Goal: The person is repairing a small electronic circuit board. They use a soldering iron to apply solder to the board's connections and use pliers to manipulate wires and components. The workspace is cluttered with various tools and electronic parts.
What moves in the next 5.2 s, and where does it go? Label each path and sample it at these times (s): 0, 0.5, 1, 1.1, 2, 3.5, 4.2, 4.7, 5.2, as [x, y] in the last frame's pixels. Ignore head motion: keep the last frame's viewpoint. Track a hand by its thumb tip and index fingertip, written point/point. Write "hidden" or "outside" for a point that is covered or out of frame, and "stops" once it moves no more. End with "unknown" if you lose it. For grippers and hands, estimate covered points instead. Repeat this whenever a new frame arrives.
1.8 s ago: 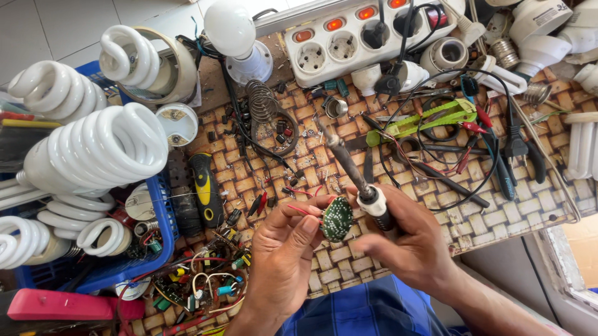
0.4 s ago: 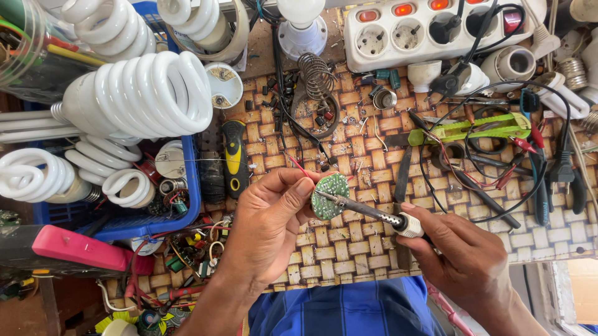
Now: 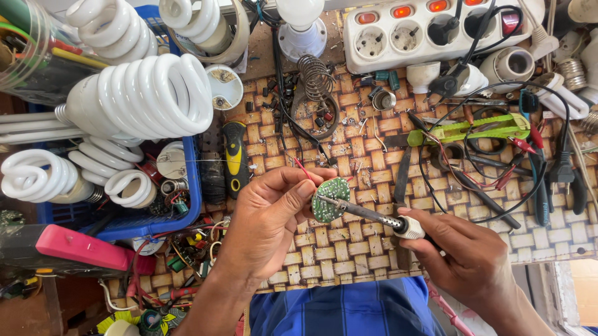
soldering iron with white collar: [391, 222] [392, 223] [410, 214] [421, 203] [452, 170] [410, 177] [406, 179] [403, 180] [404, 203]
round green circuit board: [331, 200] [332, 201] [333, 191] [340, 191] [422, 194] [386, 218] [375, 217] [377, 219] [353, 206]
short red wire: [303, 169] [304, 172] [301, 168] [310, 168] [395, 143] stops
left hand: [312, 186]/[316, 186] [313, 188]/[311, 185] [314, 176]/[313, 181] [326, 178]/[324, 181] [369, 161]/[373, 134] [379, 245]/[370, 217] [370, 234]/[362, 211] [382, 244]/[371, 227] [337, 211]/[342, 188]
right hand: [407, 243]/[406, 211] [409, 243]/[409, 210] [429, 241]/[420, 214] [412, 236]/[425, 202] [417, 210]/[439, 176] [379, 237]/[390, 196] [387, 217]/[386, 204] [386, 218]/[384, 205] [421, 233]/[417, 196]

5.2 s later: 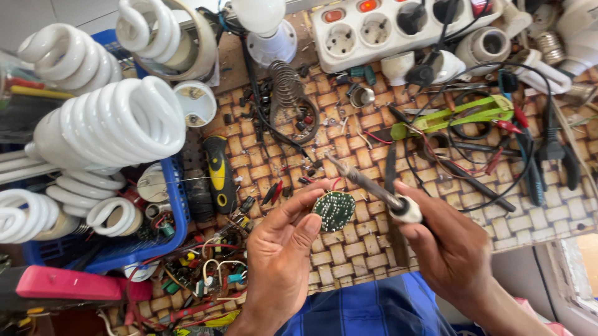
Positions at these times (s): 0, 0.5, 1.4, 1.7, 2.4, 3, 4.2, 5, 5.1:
soldering iron with white collar: [390, 200] [382, 222] [377, 218] [377, 218] [377, 218] [382, 222] [381, 219] stops
round green circuit board: [334, 211] [313, 202] [308, 203] [307, 202] [310, 206] [306, 218] [311, 219] [309, 215] [308, 214]
left hand: [318, 218]/[321, 194] [296, 213]/[297, 186] [294, 220]/[286, 209] [293, 217]/[286, 205] [303, 228]/[289, 194] [309, 243]/[290, 210] [308, 245]/[297, 215] [293, 223]/[289, 213] [291, 220]/[289, 211]
right hand: [409, 230]/[402, 191] [398, 240]/[399, 207] [393, 237]/[393, 205] [393, 234]/[397, 204] [397, 237]/[394, 202] [404, 236]/[398, 203] [404, 234]/[397, 201] [411, 236]/[401, 206] [410, 235]/[400, 203]

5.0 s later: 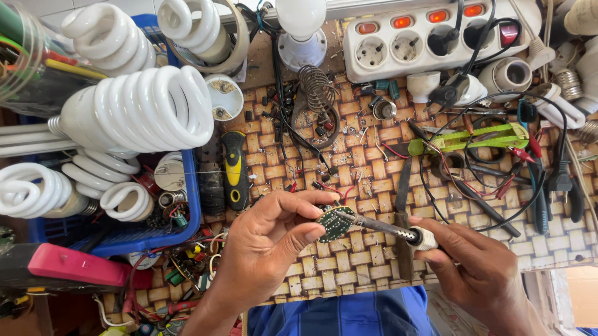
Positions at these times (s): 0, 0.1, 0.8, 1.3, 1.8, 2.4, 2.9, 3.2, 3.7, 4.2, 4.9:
round green circuit board: [335, 223] [334, 222] [326, 217] [324, 216] [325, 217] [328, 226] [331, 236] [334, 232] [332, 228] [332, 228] [332, 223]
left hand: [319, 230]/[315, 220] [317, 227]/[315, 218] [318, 223]/[313, 204] [309, 218]/[314, 205] [314, 217]/[314, 207] [320, 238]/[312, 227] [327, 255]/[317, 247] [326, 248]/[322, 238] [327, 242]/[328, 215] [329, 246]/[323, 224] [330, 239]/[323, 218]

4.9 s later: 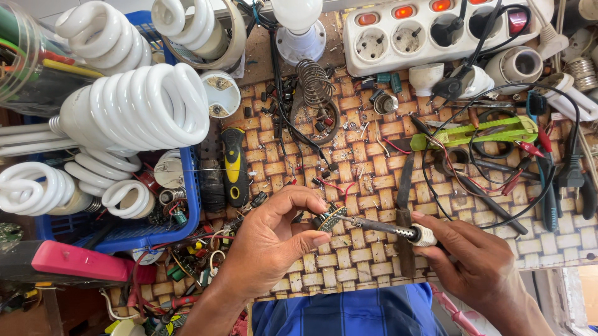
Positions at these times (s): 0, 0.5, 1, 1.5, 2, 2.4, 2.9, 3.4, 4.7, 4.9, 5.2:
soldering iron with white collar: [403, 231] [404, 231] [405, 231] [400, 233] [431, 218] [409, 194] [391, 218] [377, 209] [388, 193] [386, 190] [393, 198]
round green circuit board: [330, 219] [327, 215] [328, 211] [324, 205] [321, 205] [380, 228] [378, 234] [374, 233] [371, 230] [371, 228] [360, 223]
left hand: [327, 236]/[321, 214] [326, 236]/[309, 220] [329, 232]/[317, 225] [327, 230]/[315, 224] [324, 228]/[316, 219] [382, 253]/[379, 241] [369, 246]/[377, 242] [368, 249]/[371, 250] [357, 230]/[353, 226] [353, 225]/[354, 221] [337, 216]/[342, 212]
right hand: [424, 248]/[420, 216] [427, 248]/[421, 218] [426, 249]/[423, 218] [418, 253]/[417, 218] [432, 239]/[438, 225] [380, 247]/[382, 208] [378, 257]/[387, 213] [368, 255]/[381, 211] [362, 252]/[373, 207] [363, 247]/[377, 210] [417, 235]/[401, 204]

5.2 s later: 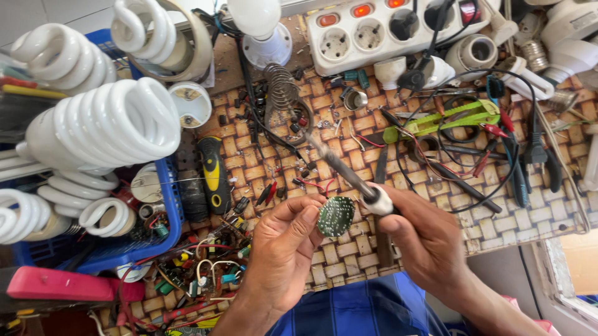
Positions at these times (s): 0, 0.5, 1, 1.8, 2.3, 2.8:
soldering iron with white collar: [363, 188] [359, 219] [359, 217] [361, 216] [352, 160] [335, 163]
round green circuit board: [335, 216] [299, 200] [296, 202] [298, 199] [287, 198] hidden
left hand: [313, 211]/[318, 206] [274, 201]/[280, 193] [273, 200]/[278, 194] [274, 192]/[278, 190] [267, 197]/[269, 193] [307, 208]/[307, 203]
right hand: [387, 220]/[373, 193] [382, 236]/[379, 210] [379, 235]/[377, 207] [379, 234]/[383, 206] [370, 181]/[371, 155] [337, 203]/[338, 182]

